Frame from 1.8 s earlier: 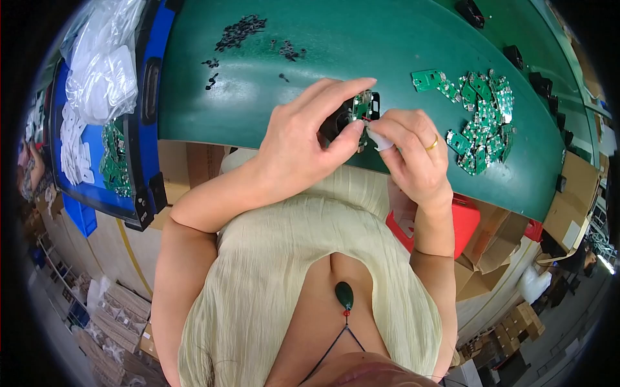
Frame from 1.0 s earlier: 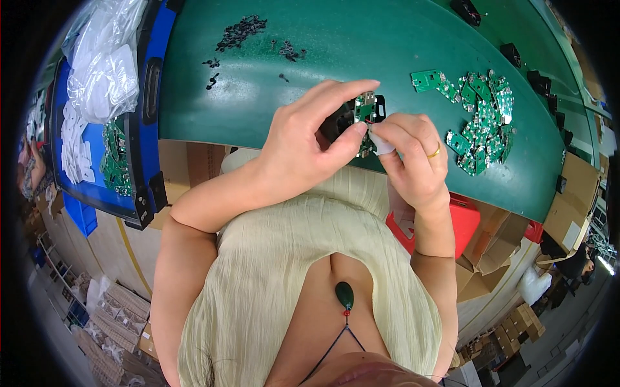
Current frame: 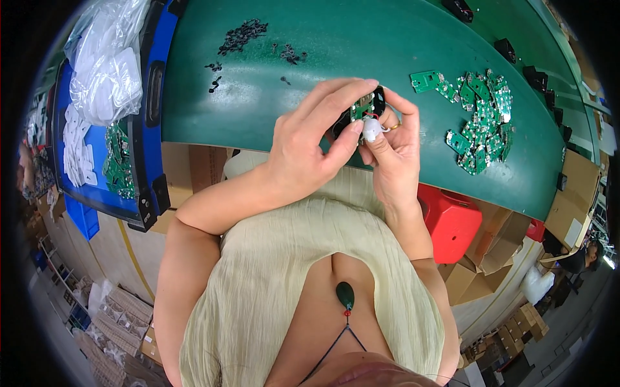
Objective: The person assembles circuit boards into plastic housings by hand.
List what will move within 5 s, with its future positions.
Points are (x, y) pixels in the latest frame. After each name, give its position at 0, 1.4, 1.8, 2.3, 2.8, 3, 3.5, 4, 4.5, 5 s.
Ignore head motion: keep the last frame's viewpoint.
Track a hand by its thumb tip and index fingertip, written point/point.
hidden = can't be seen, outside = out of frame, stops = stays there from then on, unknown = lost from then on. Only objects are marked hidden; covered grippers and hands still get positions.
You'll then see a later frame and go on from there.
black plastic housing: (358, 109) (356, 129) (357, 130) (361, 133) (362, 137) (364, 140) (363, 143) (363, 117) (346, 103) (346, 110)
green circuit board: (364, 113) (366, 137) (368, 131) (371, 130) (373, 138) (375, 139) (373, 144) (363, 141) (353, 116) (347, 120)
left hand: (353, 121)/(372, 82) (360, 135)/(375, 100) (356, 133)/(377, 93) (356, 138)/(380, 97) (359, 147)/(381, 105) (357, 146)/(383, 107) (360, 149)/(387, 115) (353, 138)/(379, 114) (347, 126)/(347, 73) (339, 108)/(351, 90)
right hand: (368, 122)/(383, 89) (381, 152)/(390, 139) (379, 146)/(385, 134) (381, 154)/(385, 133) (383, 158)/(388, 141) (383, 164)/(387, 143) (380, 162)/(384, 149) (371, 139)/(376, 139) (353, 138)/(366, 101) (346, 150)/(368, 110)

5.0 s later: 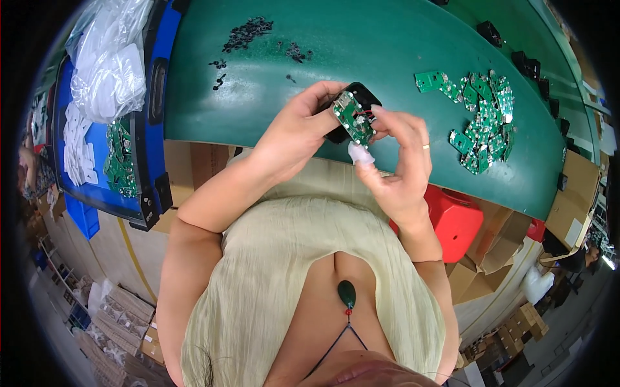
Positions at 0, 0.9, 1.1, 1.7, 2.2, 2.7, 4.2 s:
black plastic housing: (353, 108) (338, 98) (341, 96) (314, 72) (301, 72) (330, 68) hidden
green circuit board: (354, 119) (336, 119) (333, 123) (324, 79) (318, 73) (335, 71) hidden
black plastic housing: (457, 10) (457, 10) (457, 10) (457, 10) (457, 10) (457, 10) (375, 64)
left hand: (346, 107)/(357, 89) (337, 101)/(346, 78) (334, 106)/(345, 80) (299, 74)/(323, 55) (305, 79)/(314, 53) (326, 66)/(334, 54) (360, 82)/(369, 83)
right hand: (353, 148)/(375, 109) (343, 136)/(346, 114) (348, 136)/(340, 114) (344, 92)/(332, 76) (341, 93)/(322, 71) (342, 86)/(342, 65) (394, 100)/(401, 73)

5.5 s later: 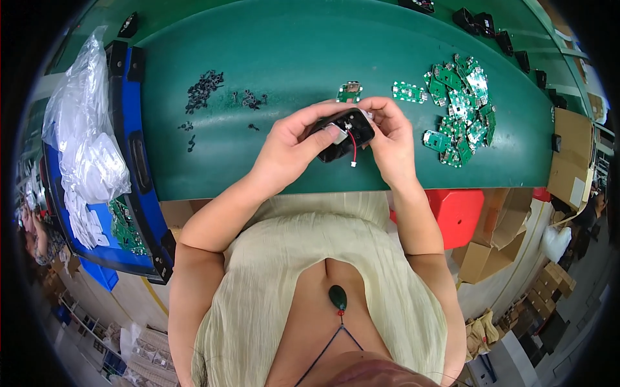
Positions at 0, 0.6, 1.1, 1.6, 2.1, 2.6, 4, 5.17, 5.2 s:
black plastic housing: (343, 134) (321, 109) (325, 117) (329, 121) (326, 121) (325, 125) (327, 133) (339, 122) (338, 123)
green circuit board: (351, 95) (349, 120) (338, 114) (337, 116) (340, 118) (341, 126) (346, 124) (350, 121) (351, 121)
left hand: (337, 127)/(347, 102) (321, 102)/(335, 101) (322, 106)/(338, 108) (333, 119)/(340, 100) (330, 124)/(343, 114) (339, 126)/(338, 119) (335, 139)/(338, 96) (339, 132)/(346, 95) (340, 132)/(347, 95)
right hand: (361, 110)/(357, 103) (378, 131)/(375, 114) (362, 127)/(360, 111) (357, 124)/(360, 108) (358, 133)/(360, 123) (352, 131)/(354, 121) (371, 150)/(362, 128) (360, 130)/(367, 95) (361, 127)/(365, 95)

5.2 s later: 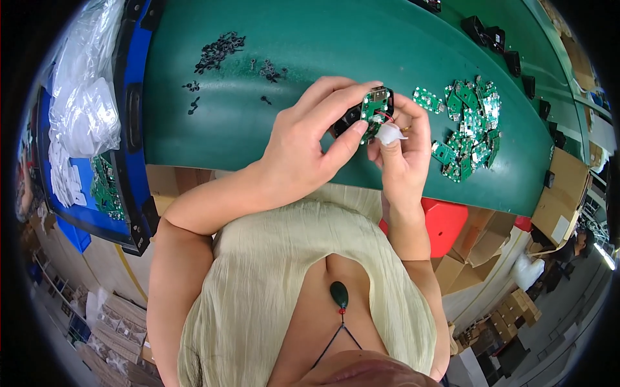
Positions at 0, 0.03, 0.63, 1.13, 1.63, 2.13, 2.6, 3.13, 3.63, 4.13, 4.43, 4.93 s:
black plastic housing: (358, 113) (358, 114) (347, 116) (349, 111) (365, 114) (362, 116) (359, 113) (343, 86) hidden hidden hidden hidden
green circuit board: (374, 114) (374, 114) (362, 109) (342, 131) (364, 117) (367, 114) (366, 112) (342, 86) hidden hidden hidden hidden
black plastic housing: (426, 4) (426, 4) (426, 4) (426, 4) (426, 4) (426, 4) (426, 4) (426, 4) outside outside (423, 51) (353, 126)
left hand: (359, 123)/(377, 87) (360, 123)/(378, 88) (346, 113)/(351, 86) (343, 113)/(350, 95) (341, 107)/(355, 87) (352, 120)/(353, 84) (352, 119)/(349, 82) (343, 71)/(347, 64) outside outside (390, 11)/(382, 1) (336, 111)/(341, 110)
right hand: (381, 126)/(392, 92) (383, 123)/(390, 92) (376, 119)/(392, 99) (353, 147)/(351, 132) (368, 125)/(373, 119) (366, 121)/(375, 115) (366, 118)/(373, 112) (375, 112)/(399, 88) outside outside (425, 80)/(425, 70) (436, 116)/(443, 97)

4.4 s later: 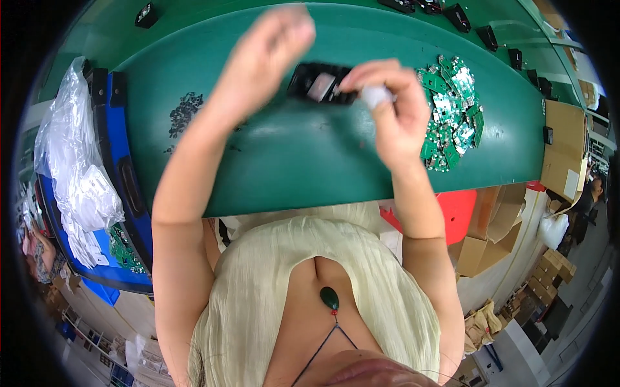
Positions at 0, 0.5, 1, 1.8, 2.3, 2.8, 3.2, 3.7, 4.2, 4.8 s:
black plastic housing: (323, 84) (306, 159) (333, 157) (314, 139) (307, 144) (303, 157) (300, 164) (304, 162) (301, 169) (297, 184)
green circuit board: (386, 102) (386, 102) (352, 118) (337, 142) (337, 139) (325, 133) (318, 144) (314, 145) (317, 158) (316, 163)
left hand: (313, 31)/(309, 19) (299, 143)/(305, 139) (319, 132)/(324, 122) (309, 124)/(308, 119) (308, 123)/(313, 109) (308, 130)/(313, 105) (314, 139)/(321, 122) (311, 144)/(319, 132) (316, 147)/(315, 140) (312, 160)/(307, 118)
right hand: (367, 89)/(362, 81) (406, 111)/(407, 90) (366, 119)/(364, 108) (345, 135)/(335, 118) (369, 157)/(371, 139) (356, 142)/(356, 127) (342, 147)/(343, 130) (340, 146)/(344, 142) (333, 157)/(335, 146) (344, 166)/(343, 155)

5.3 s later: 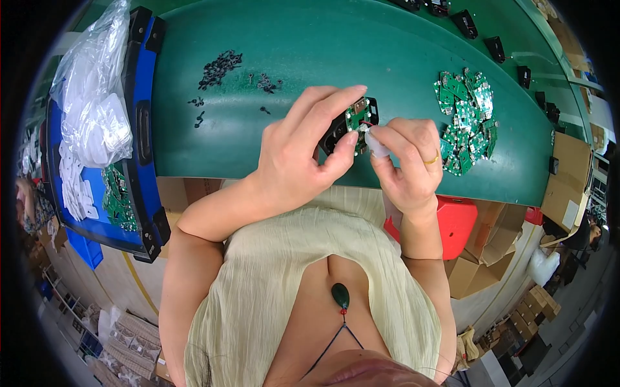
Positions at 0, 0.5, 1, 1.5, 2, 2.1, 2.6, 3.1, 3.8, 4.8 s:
black plastic housing: (347, 127) (347, 127) (348, 126) (349, 129) (344, 120) (344, 114) (344, 118) (332, 111) (353, 115) (348, 116)
green circuit board: (358, 124) (361, 124) (360, 123) (362, 126) (354, 122) (358, 116) (358, 125) (340, 139) (355, 116) (361, 116)
right hand: (374, 146)/(377, 127) (375, 152)/(375, 132) (374, 152)/(374, 131) (377, 149)/(377, 131) (366, 134)/(370, 117) (361, 136)/(378, 108) (366, 139)/(379, 118) (352, 148)/(359, 129) (365, 124)/(368, 115) (372, 136)/(370, 117)

